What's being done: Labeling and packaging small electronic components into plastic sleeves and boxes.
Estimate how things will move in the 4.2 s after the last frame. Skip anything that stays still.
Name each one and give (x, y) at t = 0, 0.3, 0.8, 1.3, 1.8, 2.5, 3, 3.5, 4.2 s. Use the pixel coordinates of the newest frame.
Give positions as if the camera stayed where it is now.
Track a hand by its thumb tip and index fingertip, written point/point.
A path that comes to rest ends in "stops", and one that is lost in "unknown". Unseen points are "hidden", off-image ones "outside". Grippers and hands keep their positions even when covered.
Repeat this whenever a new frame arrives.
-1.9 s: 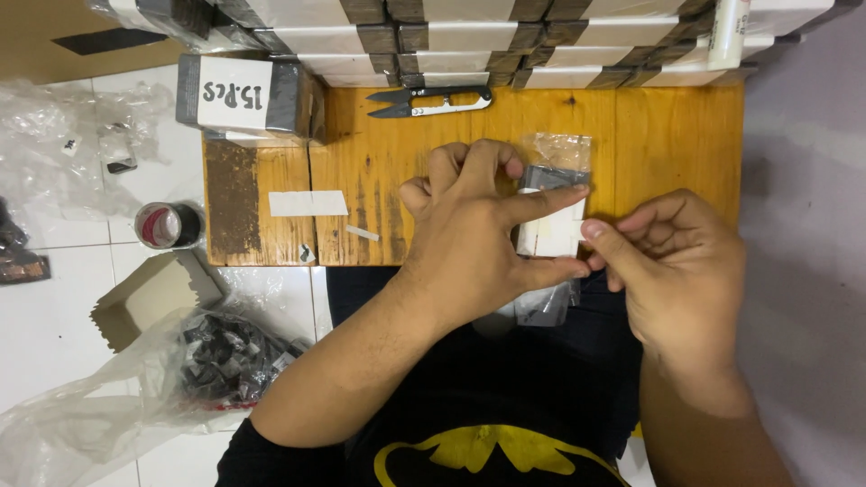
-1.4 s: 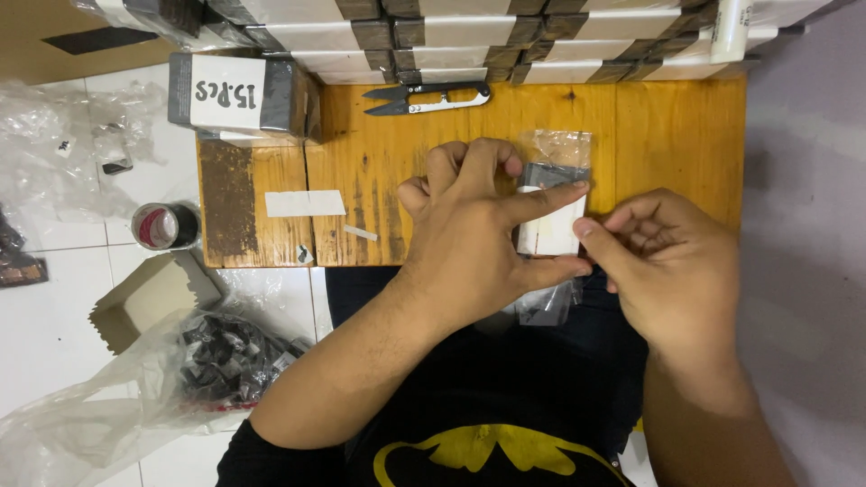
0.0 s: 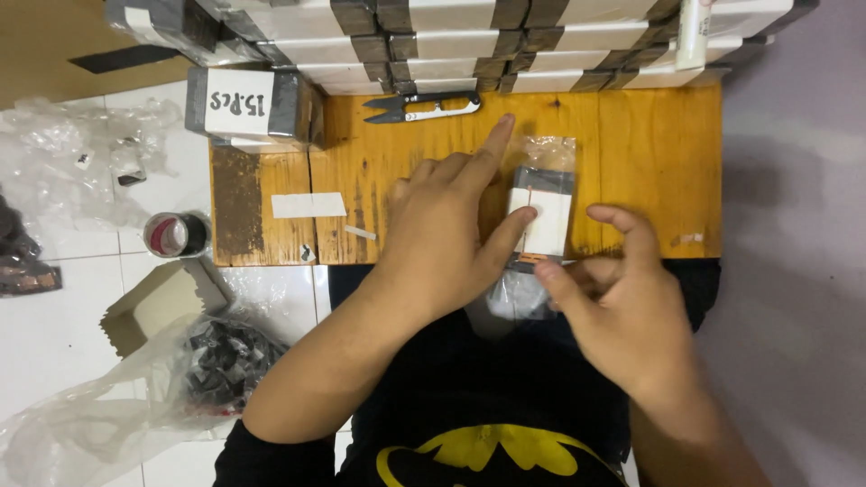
plastic-wrapped black pack with white band: (540, 222) (546, 228) (559, 202) (567, 199) (543, 195) (540, 191) (548, 189) (552, 190) (522, 207)
left hand: (530, 216)/(505, 118) (515, 218)/(512, 134) (500, 220)/(480, 149) (506, 237)/(495, 149) (478, 193)/(480, 150) (483, 204)/(482, 146) (499, 197)/(482, 140) (501, 195)/(491, 139) (505, 207)/(446, 158)
right hand: (539, 269)/(586, 215) (570, 275)/(600, 213) (607, 196)/(602, 167) (593, 223)/(623, 151) (604, 222)/(637, 130) (550, 255)/(568, 138) (619, 260)/(620, 129) (568, 246)/(564, 139) (498, 254)/(577, 185)

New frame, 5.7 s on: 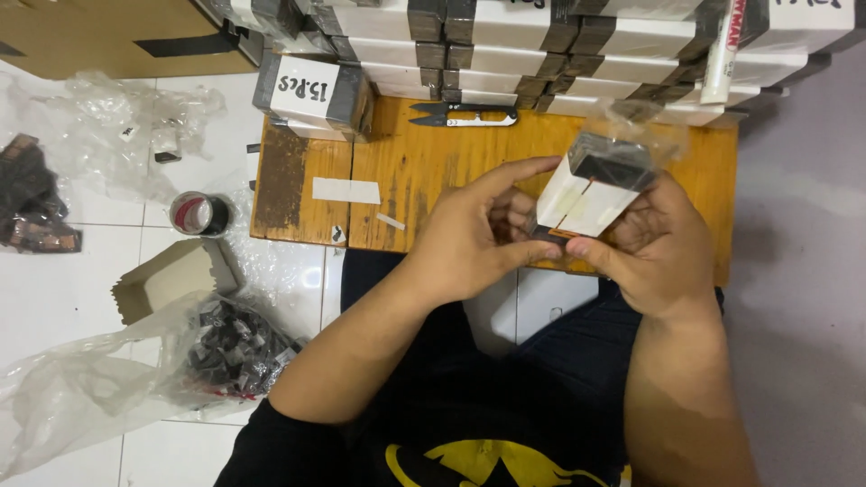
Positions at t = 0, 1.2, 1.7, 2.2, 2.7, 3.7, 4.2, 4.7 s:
plastic-wrapped black pack with white band: (593, 192) (590, 214) (569, 237) (570, 236) (571, 231) (564, 255) (556, 264) (553, 269)
left hand: (559, 258)/(559, 164) (582, 227)/(567, 154) (574, 261)/(553, 205) (577, 262)/(565, 208) (565, 255)/(550, 185) (568, 266)/(572, 228) (573, 217)/(581, 215) (543, 210)/(552, 203)
right hand: (572, 246)/(601, 179) (576, 243)/(589, 191) (597, 235)/(612, 209) (617, 190)/(611, 210) (579, 254)/(657, 189) (575, 266)/(601, 235) (571, 282)/(577, 246) (564, 280)/(579, 239)

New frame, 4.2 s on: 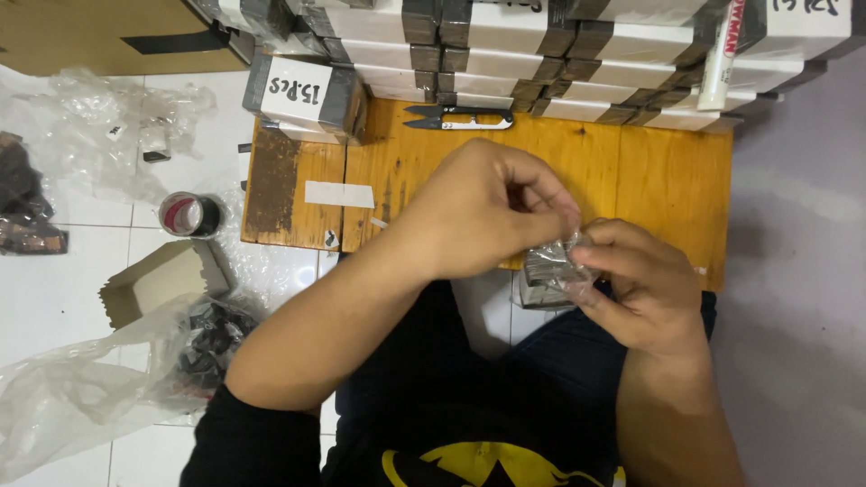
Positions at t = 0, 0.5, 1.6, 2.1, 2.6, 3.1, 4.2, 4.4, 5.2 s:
plastic-wrapped black pack with white band: (555, 271) (551, 275) (546, 288) (554, 293) (561, 275) (558, 265) (550, 271) (549, 272) (550, 264)
left hand: (573, 224)/(581, 222) (541, 216)/(551, 210) (538, 245)/(565, 243) (544, 282)/(587, 207) (522, 216)/(512, 189) (546, 238)/(538, 213) (550, 271)/(562, 259) (546, 274)/(556, 259) (560, 280)/(563, 249)
right hand: (568, 288)/(575, 252) (561, 285)/(577, 244) (561, 301)/(577, 243) (564, 301)/(581, 243) (574, 268)/(609, 229) (575, 268)/(625, 228) (563, 280)/(574, 242) (559, 280)/(568, 246) (594, 263)/(590, 252)

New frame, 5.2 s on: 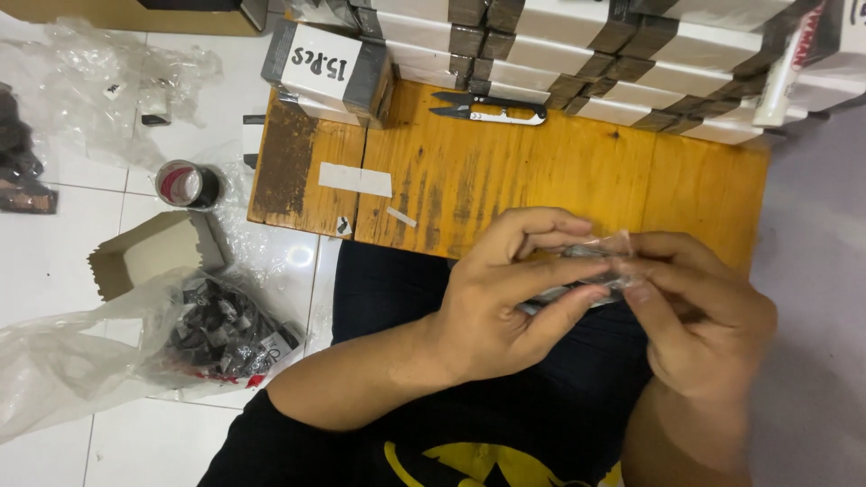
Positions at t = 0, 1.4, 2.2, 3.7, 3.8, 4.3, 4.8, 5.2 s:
plastic-wrapped black pack with white band: (582, 275) (596, 245) (594, 251) (615, 248) (616, 244) (605, 238) (587, 242) (579, 239)
left hand: (597, 294)/(605, 262) (627, 231)/(637, 230) (623, 235)/(637, 234) (607, 266)/(620, 265) (607, 274)/(618, 268) (616, 256)/(629, 239) (611, 260)/(620, 218) (590, 290)/(609, 246)
right hand: (624, 276)/(621, 264) (633, 228)/(659, 225) (633, 232)/(652, 229) (632, 259)/(638, 269) (635, 255)/(637, 268) (620, 243)/(633, 245) (590, 282)/(627, 247) (595, 277)/(622, 242)

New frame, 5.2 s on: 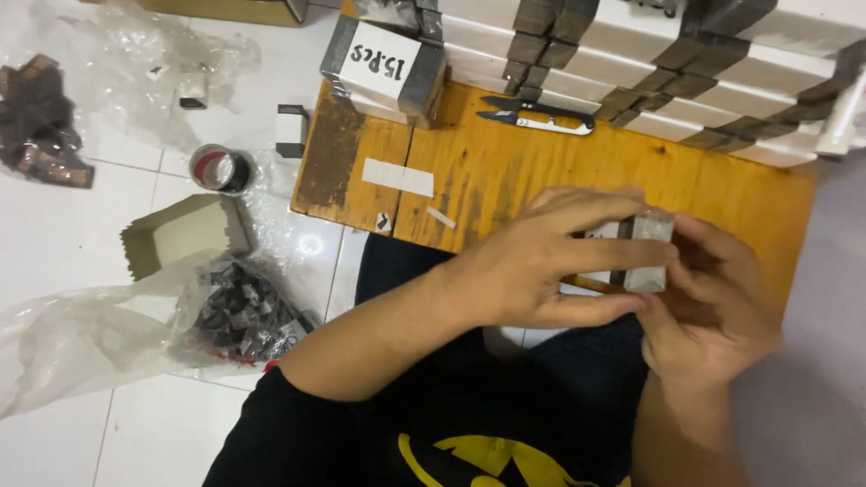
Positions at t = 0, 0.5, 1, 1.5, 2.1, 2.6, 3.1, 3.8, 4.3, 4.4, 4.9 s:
plastic-wrapped black pack with white band: (626, 253) (621, 260) (237, 180) (215, 213) (258, 224) (284, 232) stops
left hand: (634, 305)/(659, 262) (614, 295)/(654, 266) (228, 200)/(183, 125) (206, 238)/(192, 167) (255, 260)/(278, 198) (290, 266)/(301, 204) (292, 265)/(304, 208) stops
right hand: (640, 293)/(671, 259) (696, 350)/(683, 263) (458, 220)/(451, 202) (387, 183)/(397, 168) (413, 189)/(429, 187) (411, 191)/(419, 182) (400, 184)/(406, 184) (398, 183)/(402, 178) (399, 183)/(405, 173) (402, 185)/(406, 180) (403, 186)/(406, 182)

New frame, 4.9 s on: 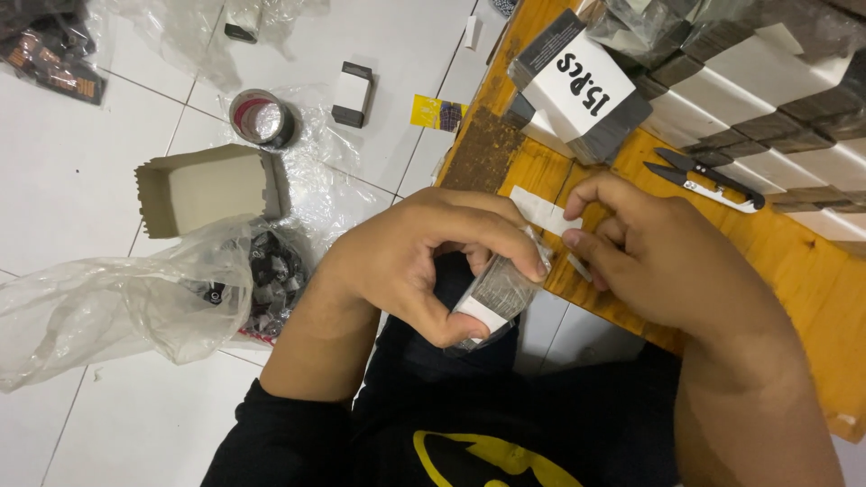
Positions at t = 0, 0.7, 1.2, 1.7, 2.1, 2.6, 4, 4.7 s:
plastic-wrapped black pack with white band: (497, 295) (492, 297) (490, 299) (501, 297) (580, 282) (610, 271) (596, 263) (585, 270)
small piece of white tape: (566, 223) (566, 223) (566, 223) (567, 228) (600, 245) (654, 274) (605, 257) (585, 266)
left hand: (491, 337)/(532, 277) (487, 338)/(533, 275) (489, 339)/(531, 275) (498, 337)/(536, 285) (593, 311)/(615, 289) (605, 321)/(634, 263) (587, 308)/(611, 269) (593, 317)/(588, 283)
right hand: (569, 235)/(569, 229) (592, 234)/(614, 242) (587, 229)/(605, 228) (590, 223)/(587, 226) (610, 241)/(601, 230) (666, 271)/(676, 249) (621, 254)/(614, 229) (630, 264)/(653, 227)

